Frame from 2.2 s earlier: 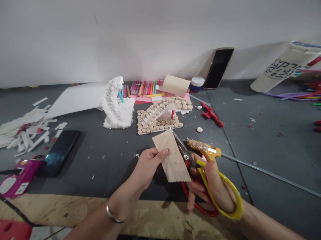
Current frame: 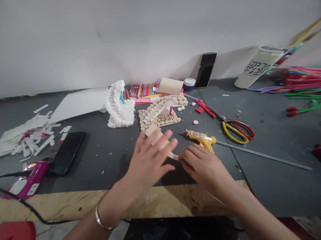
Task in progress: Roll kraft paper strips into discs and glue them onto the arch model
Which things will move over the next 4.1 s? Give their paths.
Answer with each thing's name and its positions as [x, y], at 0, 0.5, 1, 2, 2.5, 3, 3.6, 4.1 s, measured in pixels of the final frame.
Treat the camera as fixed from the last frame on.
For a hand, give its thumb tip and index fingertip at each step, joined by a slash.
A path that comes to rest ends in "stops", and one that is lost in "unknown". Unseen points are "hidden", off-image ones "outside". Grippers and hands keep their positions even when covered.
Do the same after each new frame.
kraft paper strip: [171, 155] [170, 173] [176, 172] stops
left hand: [170, 160]/[170, 141] [166, 178]/[171, 179] [160, 172]/[160, 176] [161, 169]/[161, 163] [190, 208]/[185, 175] [190, 209]/[185, 176] [190, 210]/[182, 179] [170, 185]/[173, 175]
right hand: [186, 157]/[183, 162] [187, 181]/[181, 184] [195, 179]/[191, 179] [194, 172]/[199, 174] [199, 174]/[198, 174] [196, 170]/[197, 173] [193, 194]/[181, 180] [189, 183]/[181, 178]

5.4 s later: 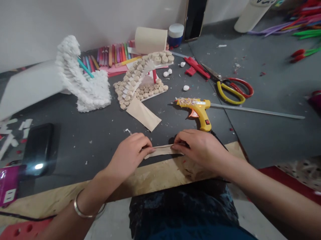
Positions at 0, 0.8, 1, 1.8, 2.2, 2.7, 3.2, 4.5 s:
left hand: [153, 147]/[151, 152] [145, 153]/[152, 151] [145, 154]/[152, 152] [149, 153]/[147, 159] [151, 152]/[149, 157] [147, 150]/[151, 150] [147, 154]/[151, 153] [148, 147]/[148, 151]
right hand: [175, 145]/[178, 147] [188, 149]/[179, 147] [189, 151]/[178, 147] [182, 149]/[184, 151] [180, 144]/[181, 148] [183, 148]/[175, 148] [183, 147]/[175, 146] [180, 140]/[181, 141]

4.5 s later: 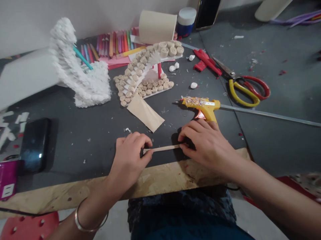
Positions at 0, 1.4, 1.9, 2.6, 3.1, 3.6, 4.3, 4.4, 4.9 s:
kraft paper strip: [165, 148] [169, 148] [169, 141] [162, 135] [162, 132] [162, 130] [165, 134] [165, 135] [164, 137]
left hand: [149, 148]/[149, 153] [166, 149]/[163, 149] [166, 143]/[167, 146] [159, 139]/[164, 139] [150, 141]/[148, 138] [146, 139]/[145, 136] [144, 135]/[144, 140] [144, 134]/[144, 139] [147, 141]/[147, 142]
right hand: [184, 143]/[184, 144] [178, 144]/[181, 146] [175, 140]/[176, 142] [163, 136]/[163, 136] [172, 131]/[174, 131] [174, 127]/[179, 129] [178, 133]/[185, 133] [178, 133]/[181, 132] [179, 133]/[167, 132]

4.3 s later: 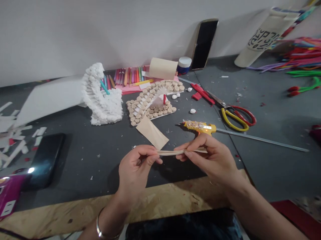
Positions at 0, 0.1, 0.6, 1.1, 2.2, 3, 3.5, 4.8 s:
kraft paper strip: [174, 153] [174, 153] [173, 155] [166, 154] [163, 151] [167, 154] [167, 159] [168, 154]
left hand: [156, 153]/[156, 157] [157, 152]/[156, 156] [158, 159]/[159, 159] [158, 157]/[157, 155] [159, 150]/[160, 151] [162, 154]/[161, 155] [166, 159]/[163, 160] [165, 154]/[165, 158]
right hand: [186, 152]/[191, 153] [185, 153]/[188, 151] [186, 152]/[175, 151] [166, 155]/[165, 155] [169, 155]/[161, 155] [170, 153]/[166, 153] [169, 155]/[167, 157] [167, 155]/[165, 151]

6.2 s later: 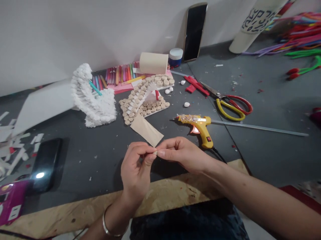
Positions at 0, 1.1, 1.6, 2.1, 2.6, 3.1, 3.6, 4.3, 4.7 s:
kraft paper strip: [156, 153] [159, 156] [159, 155] [157, 156] [160, 155] [159, 158] [159, 157] [160, 156] [158, 160]
left hand: [153, 151]/[156, 152] [159, 156]/[160, 154] [159, 154]/[159, 154] [160, 158]/[157, 156] [160, 155]/[162, 152] [162, 159]/[160, 157] [161, 156]/[161, 155] [162, 156]/[163, 155] [163, 163]/[160, 159]
right hand: [157, 154]/[154, 156] [160, 155]/[159, 157] [159, 154]/[155, 156] [159, 155]/[161, 160] [161, 155]/[164, 157] [161, 157]/[158, 159] [162, 156]/[159, 159] [161, 157]/[162, 158] [160, 161]/[157, 162]

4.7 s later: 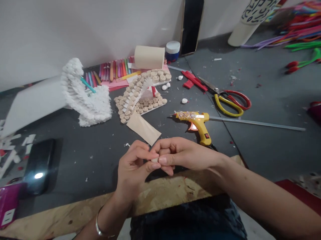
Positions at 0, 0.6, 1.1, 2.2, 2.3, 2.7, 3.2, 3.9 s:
kraft paper strip: [155, 160] [159, 160] [157, 158] [159, 162] [158, 161] [160, 158] [157, 156] [153, 151]
left hand: [160, 162]/[157, 159] [161, 160]/[161, 159] [162, 158]/[162, 156] [163, 162]/[161, 161] [163, 163]/[160, 161] [160, 158]/[163, 155] [156, 160]/[155, 153] [153, 153]/[150, 149]
right hand: [157, 161]/[154, 162] [161, 163]/[160, 163] [158, 159]/[164, 159] [161, 164]/[157, 164] [161, 163]/[159, 164] [159, 159]/[162, 157] [159, 156]/[159, 156] [157, 153]/[157, 151]

